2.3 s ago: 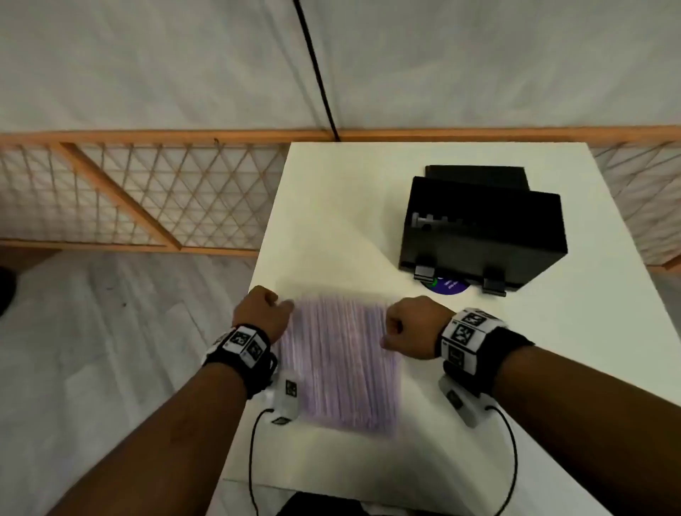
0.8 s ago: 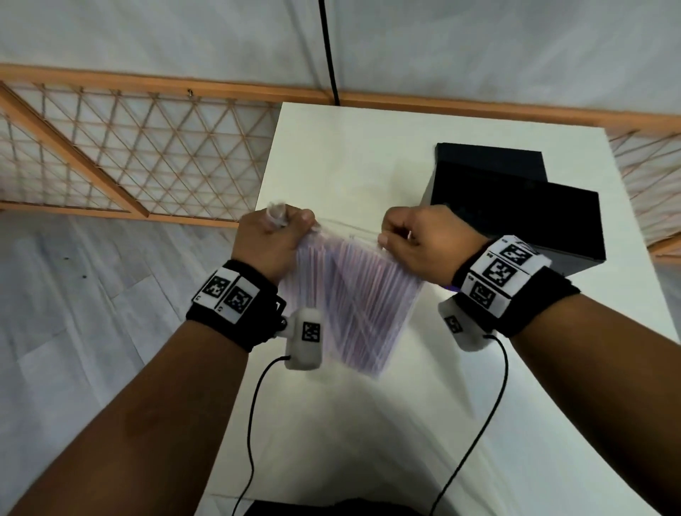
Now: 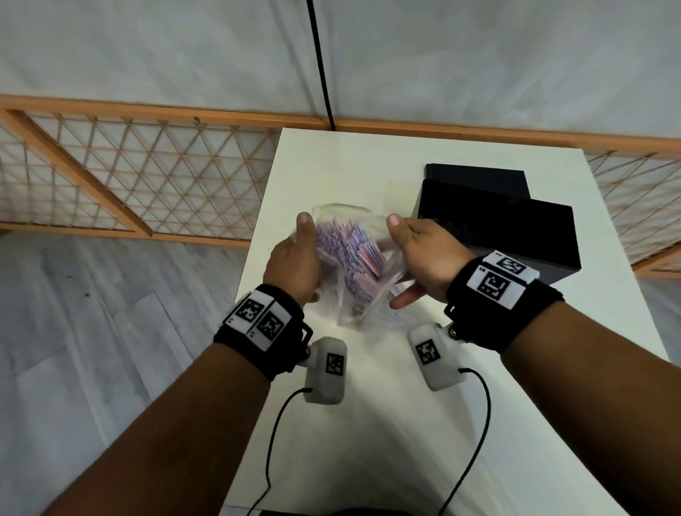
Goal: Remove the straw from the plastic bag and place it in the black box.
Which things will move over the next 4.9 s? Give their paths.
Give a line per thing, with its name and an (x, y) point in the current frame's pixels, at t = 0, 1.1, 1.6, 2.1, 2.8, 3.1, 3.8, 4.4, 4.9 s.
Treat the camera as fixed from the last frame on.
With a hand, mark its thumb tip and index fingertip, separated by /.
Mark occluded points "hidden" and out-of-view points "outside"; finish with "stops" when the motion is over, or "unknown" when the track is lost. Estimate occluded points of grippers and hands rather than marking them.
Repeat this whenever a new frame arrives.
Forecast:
clear plastic bag: (352, 261) (340, 252) (362, 213) (396, 152) (464, 132) (469, 126) (471, 163) (464, 160) (453, 147)
bunch of pink and blue striped straws: (353, 261) (355, 257) (374, 221) (418, 153) (483, 129) (489, 128) (477, 172) (468, 180) (471, 189)
left hand: (301, 207)/(333, 240) (348, 237)/(373, 248) (331, 195)/(386, 214) (411, 106)/(458, 138) (494, 195)/(479, 169) (459, 213)/(463, 191) (472, 224)/(459, 190) (469, 216)/(461, 191) (473, 188)/(463, 161)
right hand: (384, 214)/(375, 234) (338, 223)/(374, 228) (369, 204)/(381, 210) (412, 112)/(403, 156) (470, 195)/(496, 114) (477, 189)/(510, 110) (475, 223)/(492, 155) (463, 185)/(467, 153) (466, 157)/(452, 151)

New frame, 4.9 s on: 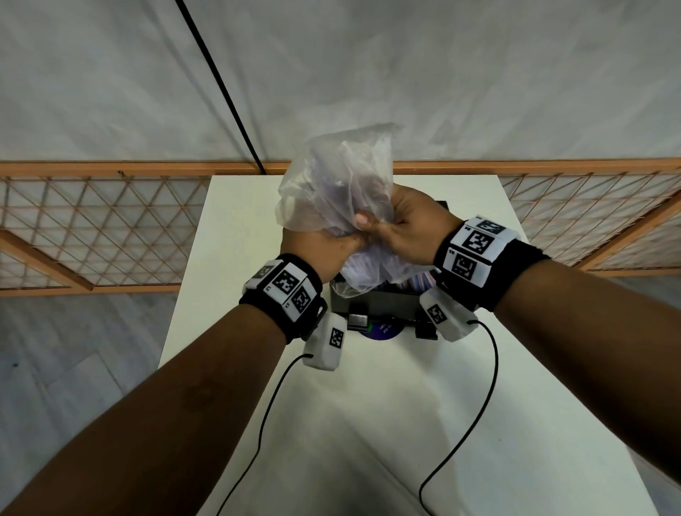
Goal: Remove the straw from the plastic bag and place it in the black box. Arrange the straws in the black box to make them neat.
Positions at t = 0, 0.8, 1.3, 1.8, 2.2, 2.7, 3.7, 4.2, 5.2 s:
clear plastic bag: (346, 202) (368, 187) (365, 167) (360, 190) (341, 139) (344, 59) (340, 215) (313, 294) (311, 330)
bunch of pink and blue striped straws: (362, 245) (370, 245) (371, 253) (362, 248) (363, 258) stops
open black box: (396, 298) (396, 298) (396, 298) (396, 298) (396, 298) (396, 298) (396, 298) (396, 298) (414, 287)
left hand: (373, 238)/(362, 211) (334, 183)/(318, 164) (333, 191)/(318, 172) (356, 192)/(354, 194) (294, 152)/(313, 153) (293, 125)/(303, 138) (361, 260)/(332, 160) (313, 268)/(307, 267) (307, 359)/(280, 315)
right hand: (355, 214)/(342, 208) (397, 188)/(402, 192) (404, 172)/(400, 169) (356, 203)/(353, 188) (387, 132)/(367, 135) (408, 65)/(381, 89) (343, 246)/(352, 256) (363, 269)/(384, 260) (413, 312)/(408, 302)

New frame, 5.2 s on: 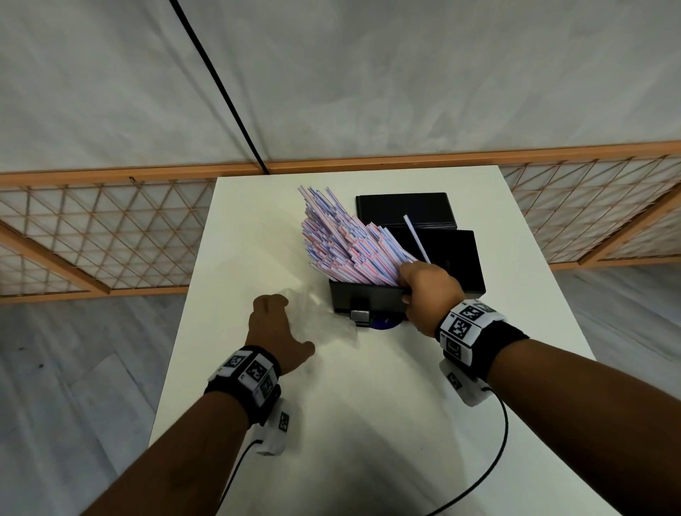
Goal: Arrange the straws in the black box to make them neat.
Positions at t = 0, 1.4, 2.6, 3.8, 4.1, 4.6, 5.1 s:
clear plastic bag: (312, 319) (230, 354) stops
bunch of pink and blue striped straws: (351, 245) (349, 297) (335, 305) (341, 305) (347, 304) (349, 305) (334, 304)
open black box: (410, 275) (406, 314) stops
left hand: (309, 348)/(283, 307) (342, 310)/(332, 345) (287, 272)/(293, 296) (329, 303)/(328, 354) (342, 308)/(348, 346) (331, 306)/(348, 350) (318, 297)/(329, 310)
right hand: (410, 299)/(404, 290) (371, 334)/(395, 345) (385, 318)/(386, 294) (401, 331)/(411, 347) (388, 348)/(401, 351) (380, 351)/(388, 335) (360, 355)/(378, 353)

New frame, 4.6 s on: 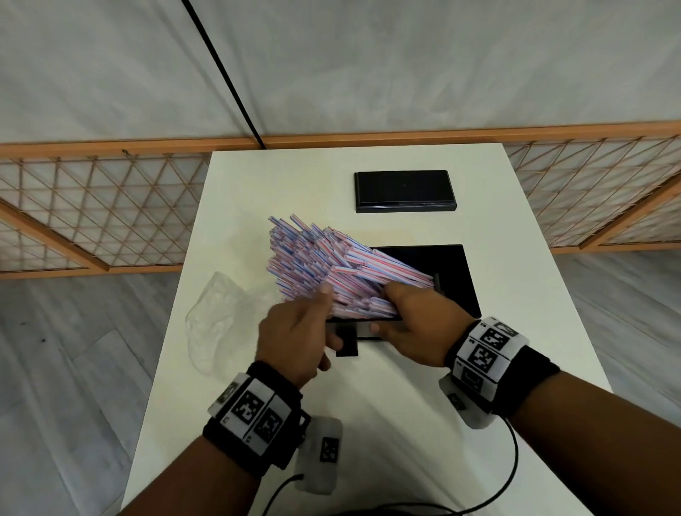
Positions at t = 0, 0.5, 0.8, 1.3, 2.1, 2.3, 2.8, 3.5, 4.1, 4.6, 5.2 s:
left hand: (323, 278)/(340, 322) (310, 270)/(321, 283) (333, 284)/(331, 276) (353, 282)/(338, 272) (346, 296)/(322, 283) (340, 294)/(311, 287) (321, 264)/(313, 300) (300, 244)/(302, 255) (321, 259)/(299, 258) (329, 287)/(309, 300) (341, 267)/(337, 282)
right hand: (372, 325)/(381, 310) (352, 329)/(371, 327) (361, 333)/(386, 329) (348, 329)/(361, 315) (358, 338)/(390, 326) (358, 334)/(393, 330) (347, 322)/(369, 311) (349, 328)/(375, 325) (338, 321)/(368, 310) (385, 327)/(399, 314) (376, 313)/(379, 290)

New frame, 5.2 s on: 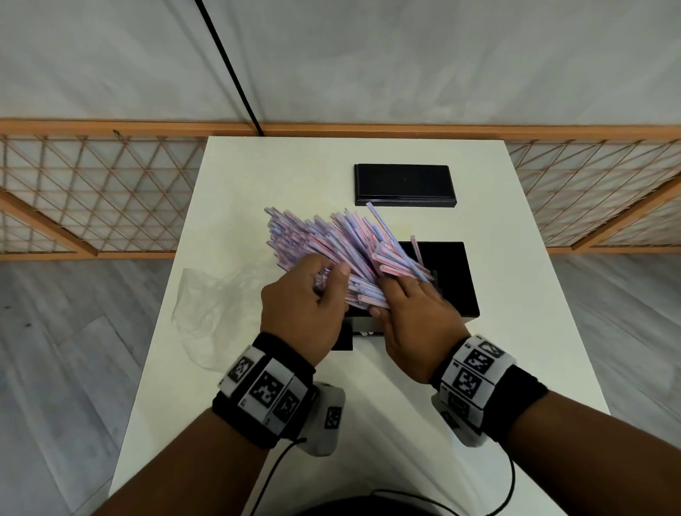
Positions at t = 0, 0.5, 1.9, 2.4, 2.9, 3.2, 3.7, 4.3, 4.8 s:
bunch of pink and blue striped straws: (338, 253) (339, 263) (337, 262) (334, 268) (339, 262) (343, 255) (340, 265) (341, 259) (339, 266)
left hand: (341, 261)/(337, 276) (331, 260)/(291, 276) (346, 256)/(328, 257) (279, 225)/(274, 260) (323, 234)/(320, 245) (339, 225)/(345, 233) (302, 233)/(269, 223) (323, 238)/(323, 249) (301, 240)/(299, 251)
right hand: (375, 309)/(378, 285) (384, 307)/(412, 288) (382, 278)/(397, 261) (384, 284)/(417, 279) (364, 300)/(387, 259) (352, 291)/(379, 251) (377, 288)/(409, 252) (366, 293)/(381, 246) (388, 299)/(406, 309)

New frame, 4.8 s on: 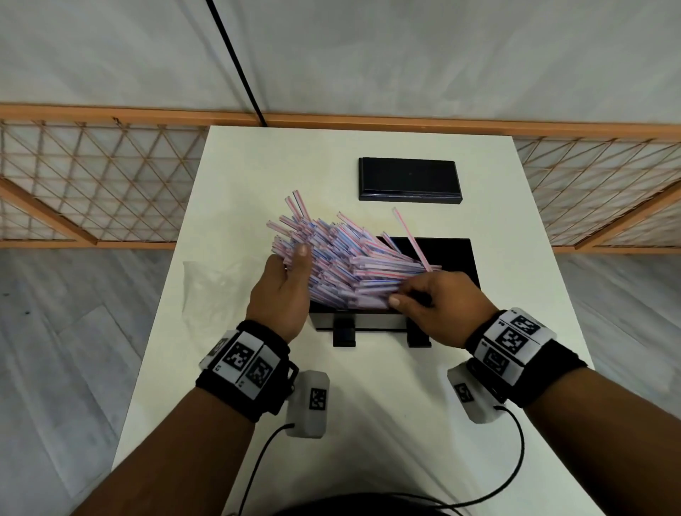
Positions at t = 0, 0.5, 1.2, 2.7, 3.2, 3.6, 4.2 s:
bunch of pink and blue striped straws: (343, 263) (342, 258) (339, 254) (346, 251) (349, 257) (363, 257) (363, 257)
single striped straw: hidden hidden hidden hidden (462, 296) (473, 304) (487, 316)
left hand: (304, 235)/(301, 247) (287, 240)/(286, 251) (303, 244)/(287, 249) (331, 257)/(303, 240) (348, 287)/(291, 248) (367, 292)/(355, 235) (458, 353)/(458, 260)
right hand: (391, 298)/(409, 308) (374, 305)/(403, 321) (354, 309)/(367, 298) (337, 321)/(372, 320) (389, 350)/(381, 310) (435, 332)/(442, 336) (480, 356)/(484, 304)

